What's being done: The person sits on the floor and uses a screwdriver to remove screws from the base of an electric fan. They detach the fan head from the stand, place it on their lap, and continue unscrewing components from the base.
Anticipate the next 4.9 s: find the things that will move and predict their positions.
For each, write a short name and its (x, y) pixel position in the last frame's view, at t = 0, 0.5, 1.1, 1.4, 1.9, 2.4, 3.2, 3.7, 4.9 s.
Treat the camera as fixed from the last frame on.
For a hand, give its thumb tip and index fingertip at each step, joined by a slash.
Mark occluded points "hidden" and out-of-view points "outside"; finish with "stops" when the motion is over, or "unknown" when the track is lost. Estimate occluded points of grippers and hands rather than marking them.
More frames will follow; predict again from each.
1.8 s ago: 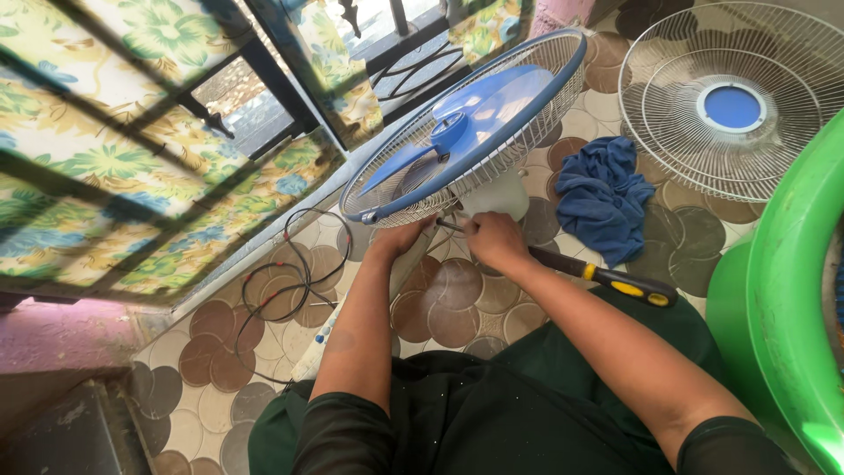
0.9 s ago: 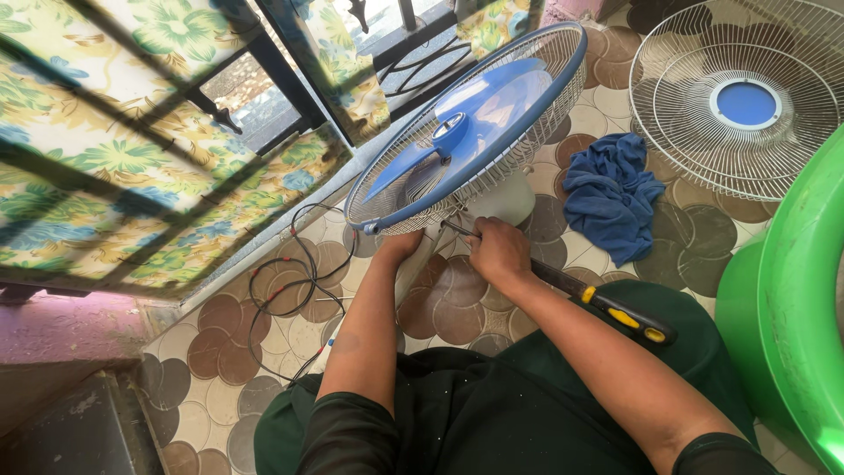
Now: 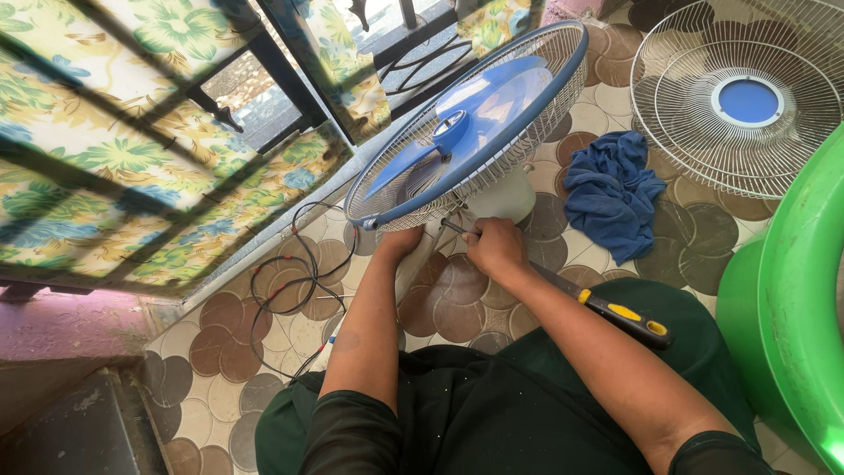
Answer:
long screwdriver with black and yellow handle: (572, 290) (587, 297) (572, 262) (578, 260) (581, 256) (576, 268) (570, 285) hidden (569, 228)
right hand: (463, 235)/(473, 238) (461, 235)/(472, 237) (461, 241)/(459, 226) (465, 231)/(467, 228) (463, 234)/(459, 222) (459, 228)/(465, 229) (457, 230)/(465, 238) stops

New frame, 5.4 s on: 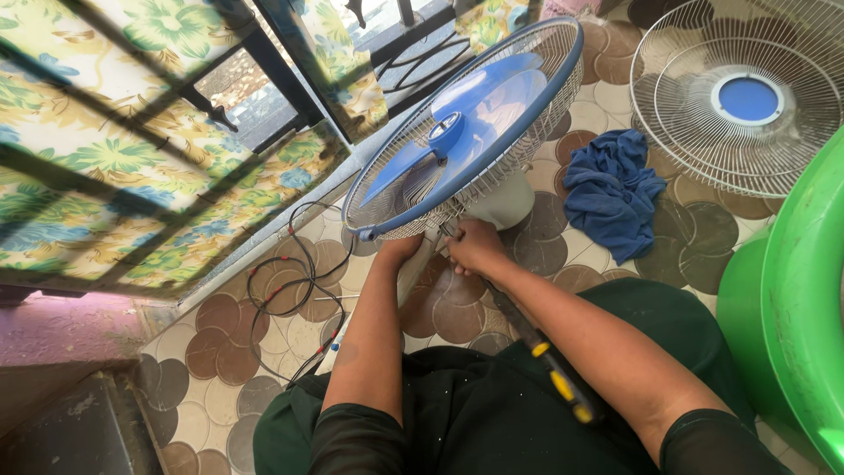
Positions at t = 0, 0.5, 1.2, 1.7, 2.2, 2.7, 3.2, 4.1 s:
electric fan with blue blades and white stand: (459, 164) (458, 165) (460, 164) (460, 161) (454, 171) (453, 169) (437, 171) (435, 180)
long screwdriver with black and yellow handle: (529, 332) hidden hidden (574, 250) (587, 292) (551, 259) (561, 289) (542, 304)
left hand: (422, 218)/(422, 210) (422, 218)/(422, 210) (423, 219)/(423, 213) (422, 223)/(425, 213) (419, 230)/(419, 221) (421, 230)/(419, 222) (413, 223)/(409, 214) (436, 251)/(415, 235)
right hand: (448, 240)/(456, 248) (451, 247)/(450, 237) (450, 233)/(455, 232) (457, 241)/(454, 236) (451, 243)/(462, 239) (561, 298)/(570, 255) (570, 310)/(564, 271) (560, 329)/(560, 296)

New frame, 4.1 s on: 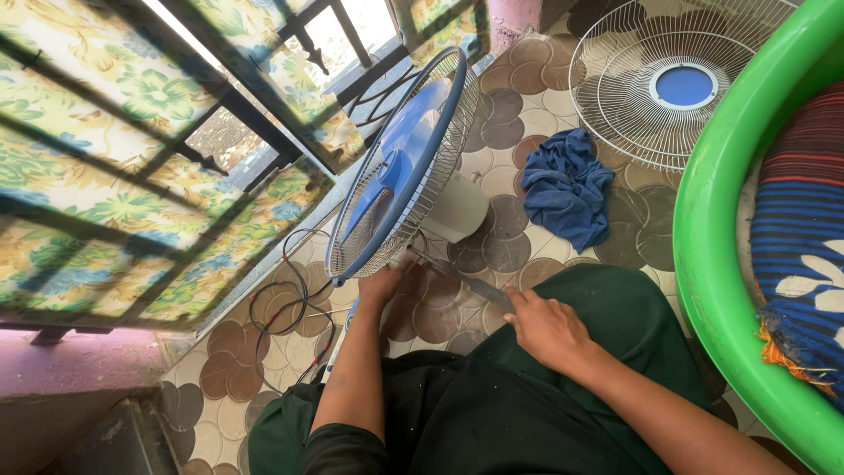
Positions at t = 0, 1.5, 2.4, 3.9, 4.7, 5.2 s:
electric fan with blue blades and white stand: (402, 195) (403, 175) (399, 176) (401, 171) (395, 158) (394, 156)
long screwdriver with black and yellow handle: (493, 296) (478, 285) (463, 304) (431, 286) (435, 288) (442, 276)
left hand: (408, 259)/(391, 247) (400, 253)/(387, 246) (375, 294)/(347, 257) (370, 286)/(345, 248) (359, 268)/(343, 230) (354, 270)/(340, 232)
right hand: (510, 316)/(511, 287) (482, 303)/(487, 297) (466, 304)/(452, 315) (439, 273)/(423, 285) (437, 271)/(434, 291) (445, 274)/(428, 286)

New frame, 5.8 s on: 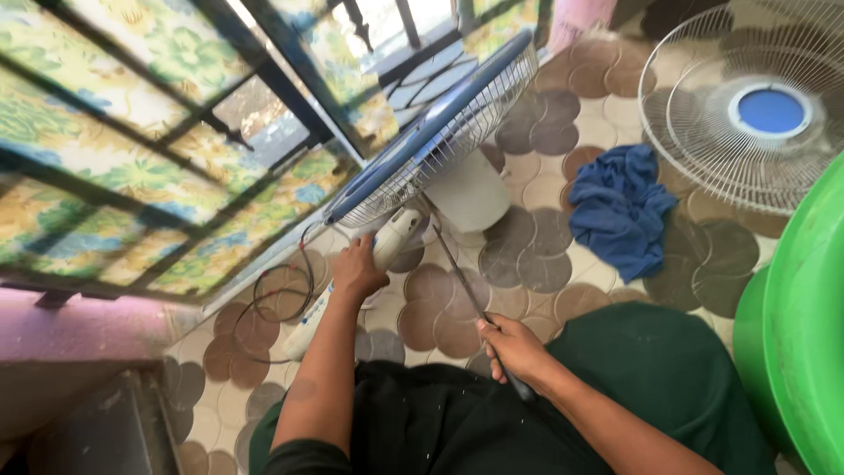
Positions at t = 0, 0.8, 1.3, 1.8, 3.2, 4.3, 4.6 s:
left hand: (382, 278)/(371, 235) (403, 238)/(391, 223) (404, 240)/(390, 223) (404, 239)/(389, 224) (406, 242)/(392, 239) stops
right hand: (479, 322)/(473, 329) (461, 336)/(476, 307) (471, 302)/(471, 325) (486, 328)/(470, 300) (485, 353)/(499, 321) (490, 339)/(487, 337) (490, 357)/(479, 312)

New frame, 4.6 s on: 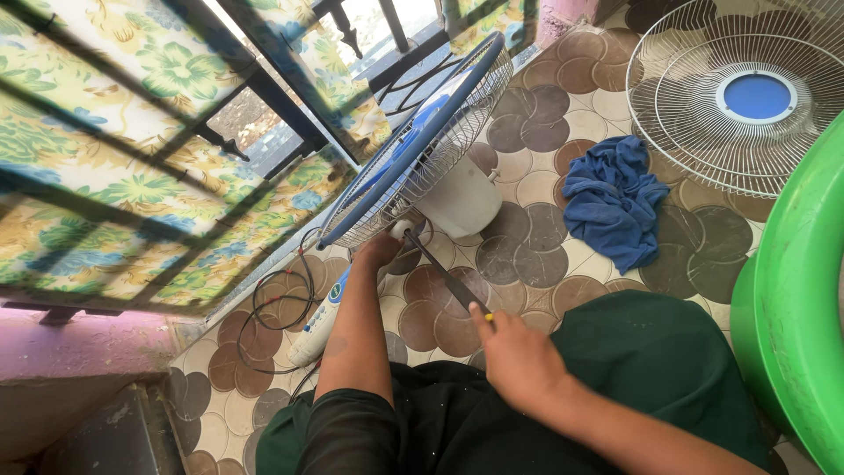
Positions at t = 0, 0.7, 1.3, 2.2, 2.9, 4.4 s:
electric fan with blue blades and white stand: (419, 172) (417, 173) (420, 172) (377, 171) stops
long screwdriver with black and yellow handle: (471, 301) (477, 308) (479, 310) (470, 286) (466, 278) (436, 242)
left hand: (405, 239)/(391, 239) (409, 241)/(395, 250) (409, 236)/(395, 239) (452, 266)/(460, 267) (445, 259)/(456, 253) (425, 221)/(436, 221)
right hand: (490, 346)/(476, 304) (488, 343)/(491, 303) (496, 346)/(494, 302) (495, 336)/(481, 303) (490, 326)/(497, 302) (438, 272)/(449, 243)

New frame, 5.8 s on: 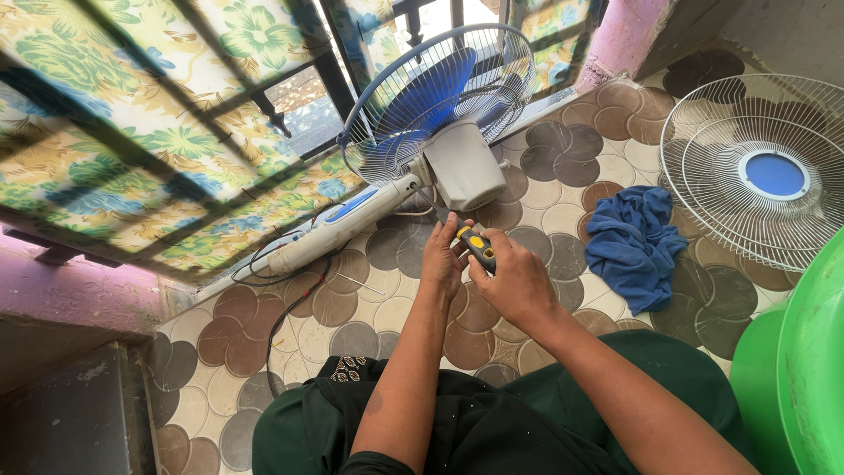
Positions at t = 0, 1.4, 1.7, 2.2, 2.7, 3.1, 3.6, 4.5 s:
long screwdriver with black and yellow handle: (467, 235) (461, 118) (457, 192) (468, 231) (477, 261) (468, 265) (477, 277) (477, 284)
left hand: (451, 215)/(457, 219) (434, 179)/(443, 155) (454, 195)/(456, 179) (439, 234)/(442, 199) (394, 230)/(378, 193) (387, 221)/(376, 185) (391, 226)/(380, 199) (420, 216)/(402, 195)
right hand: (473, 260)/(485, 233) (434, 167)/(445, 146) (461, 196)/(470, 187) (463, 246)/(470, 230) (486, 287)/(499, 281) (474, 289)/(482, 293) (480, 296)/(488, 309) (435, 223)/(436, 217)

